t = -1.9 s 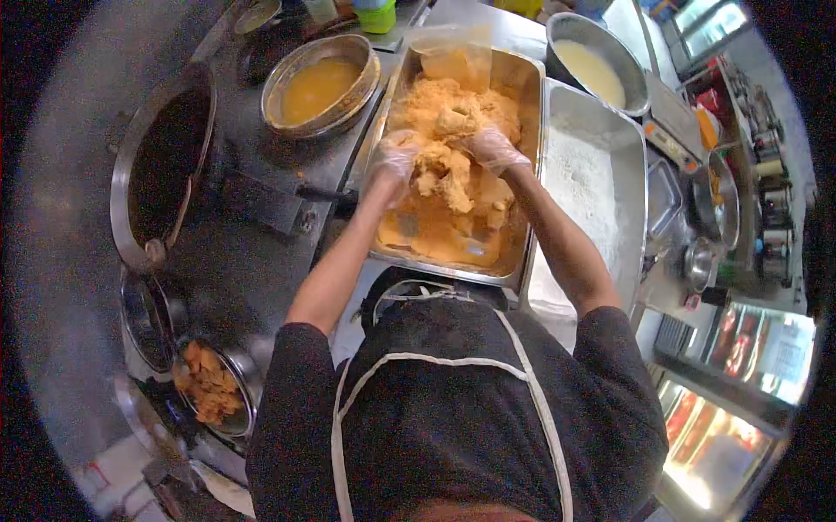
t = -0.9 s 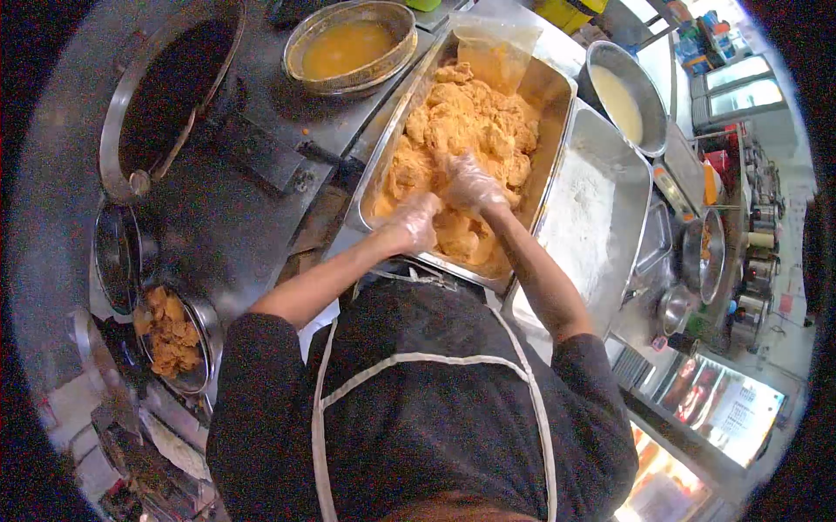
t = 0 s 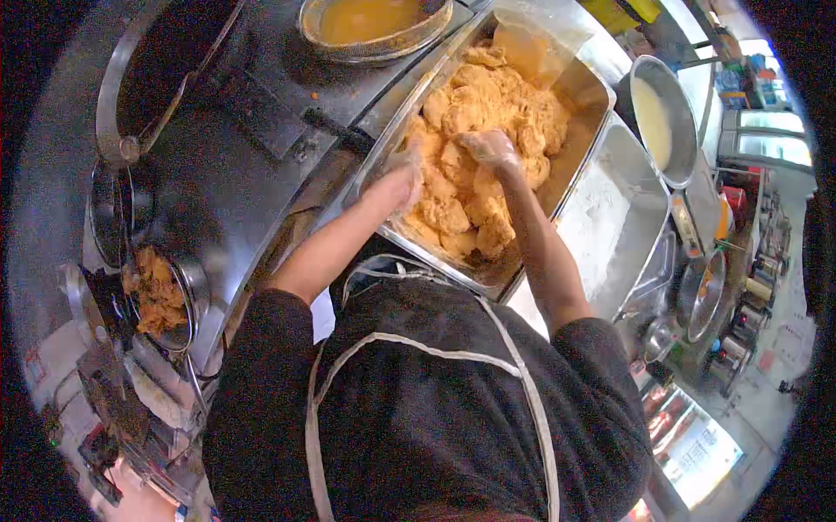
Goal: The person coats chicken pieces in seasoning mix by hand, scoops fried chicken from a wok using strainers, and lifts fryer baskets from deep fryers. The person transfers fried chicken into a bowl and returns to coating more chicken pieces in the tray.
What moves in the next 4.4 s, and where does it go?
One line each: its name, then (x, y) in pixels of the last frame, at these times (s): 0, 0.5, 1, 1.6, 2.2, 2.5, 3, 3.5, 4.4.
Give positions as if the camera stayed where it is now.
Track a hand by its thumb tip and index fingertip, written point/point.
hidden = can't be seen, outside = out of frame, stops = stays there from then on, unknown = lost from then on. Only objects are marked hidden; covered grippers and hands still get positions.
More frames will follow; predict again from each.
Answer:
pile of chicken pieces in orange seasoning: (477, 154) (480, 157) (477, 154) (490, 163) (478, 155) (472, 160) (452, 162) (478, 153) (472, 151)
seasoned chicken piece: hidden hidden hidden (543, 151) (557, 108) outside (392, 13) (512, 190) hidden
left hand: (423, 147)/(439, 159) (463, 161)/(471, 144) (425, 168)/(416, 144) (450, 170)/(441, 116) (438, 176)/(441, 174) (434, 176)/(429, 165) (404, 134)/(422, 127) (435, 158)/(438, 154) (419, 172)/(417, 166)
right hand: (464, 151)/(465, 149) (514, 154)/(507, 150) (461, 167)/(466, 156) (547, 155)/(546, 136) (541, 107)/(551, 98) (419, 1)/outside (386, 15)/(387, 11) (525, 195)/(514, 174) (475, 162)/(483, 153)

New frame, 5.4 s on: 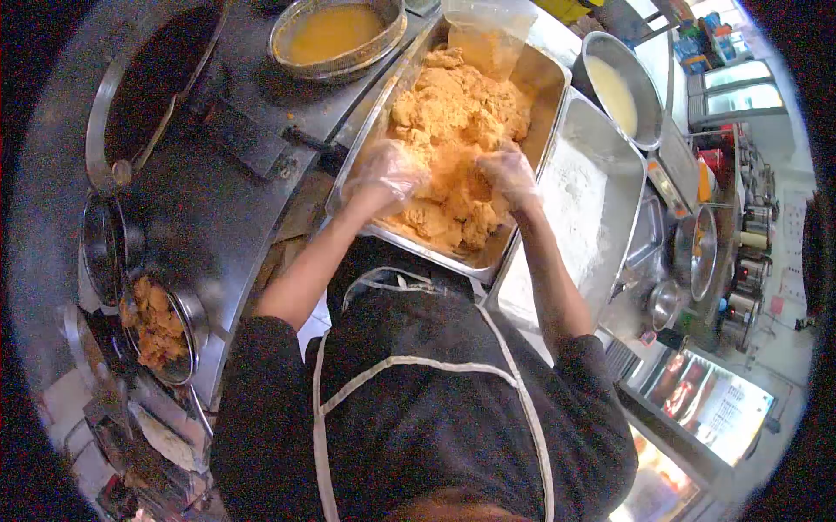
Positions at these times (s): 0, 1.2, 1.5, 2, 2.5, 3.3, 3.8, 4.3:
left hand: (415, 174)/(401, 165) (468, 199)/(465, 187) (485, 228)/(473, 215) (426, 197)/(418, 192) (411, 152)/(402, 123) (405, 198)/(399, 192) (418, 215)/(416, 212) (392, 197)/(387, 194)
right hand: (480, 159)/(481, 165) (485, 136)/(460, 137) (495, 127)/(483, 115) (426, 155)/(422, 158) (488, 140)/(484, 127) (483, 132)/(490, 125) (529, 117)/(503, 117) (456, 181)/(469, 179)

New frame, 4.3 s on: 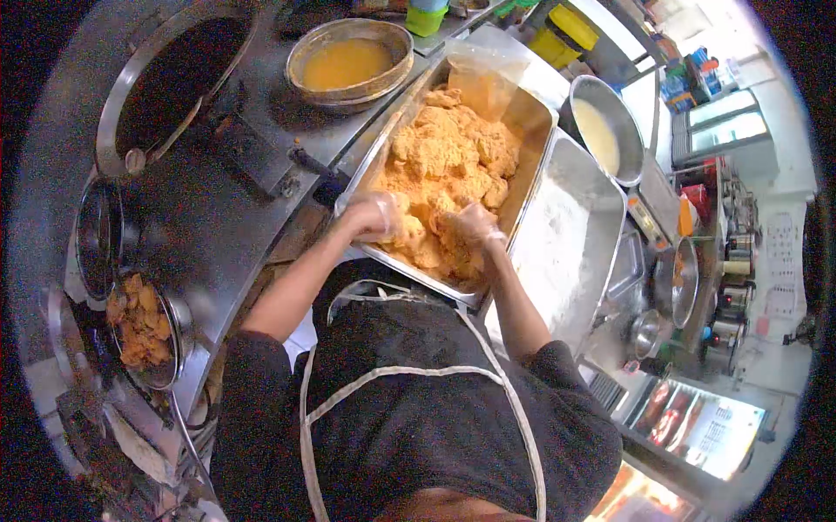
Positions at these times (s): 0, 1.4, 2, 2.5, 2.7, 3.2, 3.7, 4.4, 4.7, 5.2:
pile of chicken pieces in orange seasoning: (447, 176) (444, 176) (448, 163) (454, 151) stops
bunch of breaded chicken pieces: hidden hidden (476, 225) (476, 194) (479, 199) (457, 198) (365, 268) outside outside outside
breaded chicken piece: hidden hidden (420, 211) (407, 202) (405, 206) (387, 216) (308, 366) (472, 499) (523, 485) outside
left hand: (388, 224)/(384, 222) (378, 231)/(381, 226) (390, 224)/(395, 222) (397, 203)/(407, 198) (393, 209)/(403, 202) (387, 197)/(406, 189) (290, 412)/(302, 380) (501, 521)/(483, 516) (537, 503)/(527, 498) outside
right hand: (449, 212)/(461, 211) (437, 217)/(430, 205) (473, 210)/(458, 210) (504, 190)/(474, 184) (501, 179)/(474, 171) (482, 182)/(461, 181) (396, 263)/(359, 271) outside outside outside

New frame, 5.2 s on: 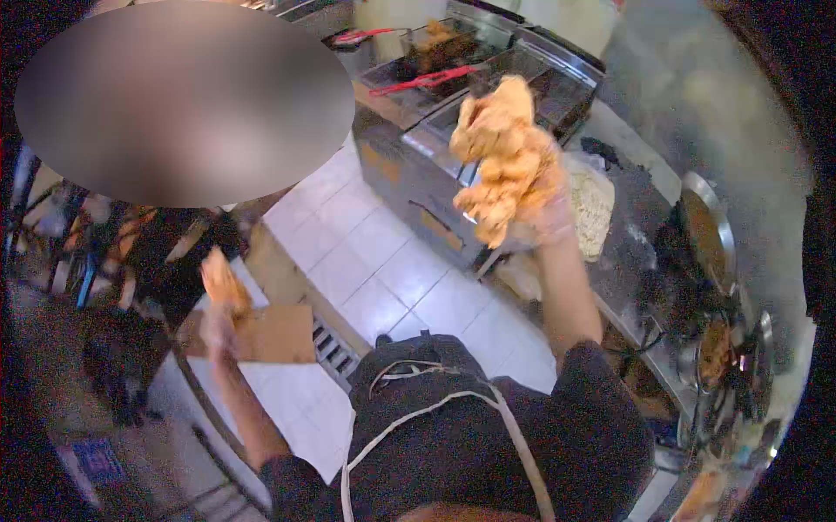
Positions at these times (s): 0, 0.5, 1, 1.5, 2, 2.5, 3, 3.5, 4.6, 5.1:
pile of chicken pieces in orange seasoning: (646, 361) (646, 361) (646, 361) (646, 361) (646, 361) (646, 361) (646, 361) (646, 361) (701, 506) (703, 507)
bunch of breaded chicken pieces: (503, 157) (636, 123) (602, 159) (589, 166) (589, 166) hidden hidden hidden hidden hidden
breaded chicken piece: (225, 281) (568, 61) (604, 124) (597, 147) (597, 147) hidden hidden hidden hidden hidden
left hand: (225, 295)/(229, 285) (581, 71)/(577, 67) (611, 127)/(611, 127) (634, 103)/(639, 100) (684, 138)/(685, 136) (700, 392)/(705, 395) outside (704, 514)/(705, 512) (700, 508)/(698, 507) (702, 496)/(704, 493)
right hand: (539, 133)/(503, 130) (655, 116)/(636, 109) (604, 146)/(599, 148) (649, 148)/(650, 153) (650, 373)/(657, 357) outside outside outside (696, 512)/(691, 511) (701, 520)/(704, 520)

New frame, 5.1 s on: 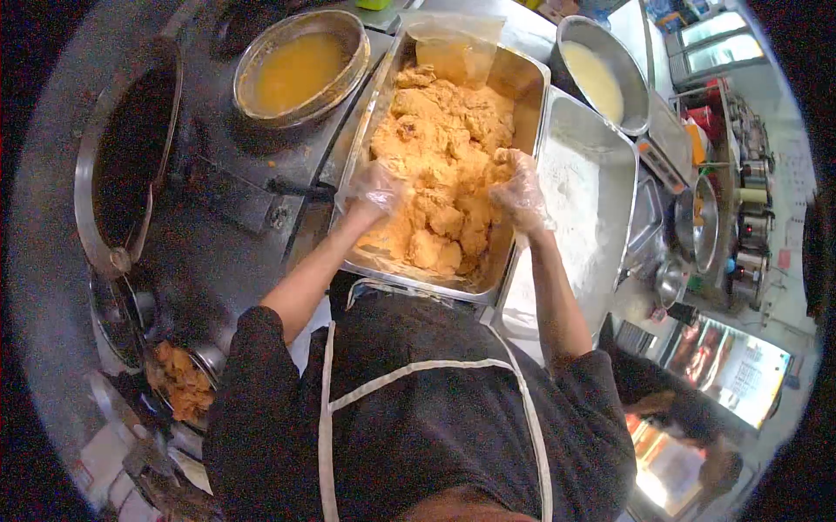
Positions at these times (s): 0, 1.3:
left hand: (397, 178)/(392, 164) (415, 189)/(411, 180)
right hand: (493, 184)/(500, 158) (463, 168)/(467, 154)

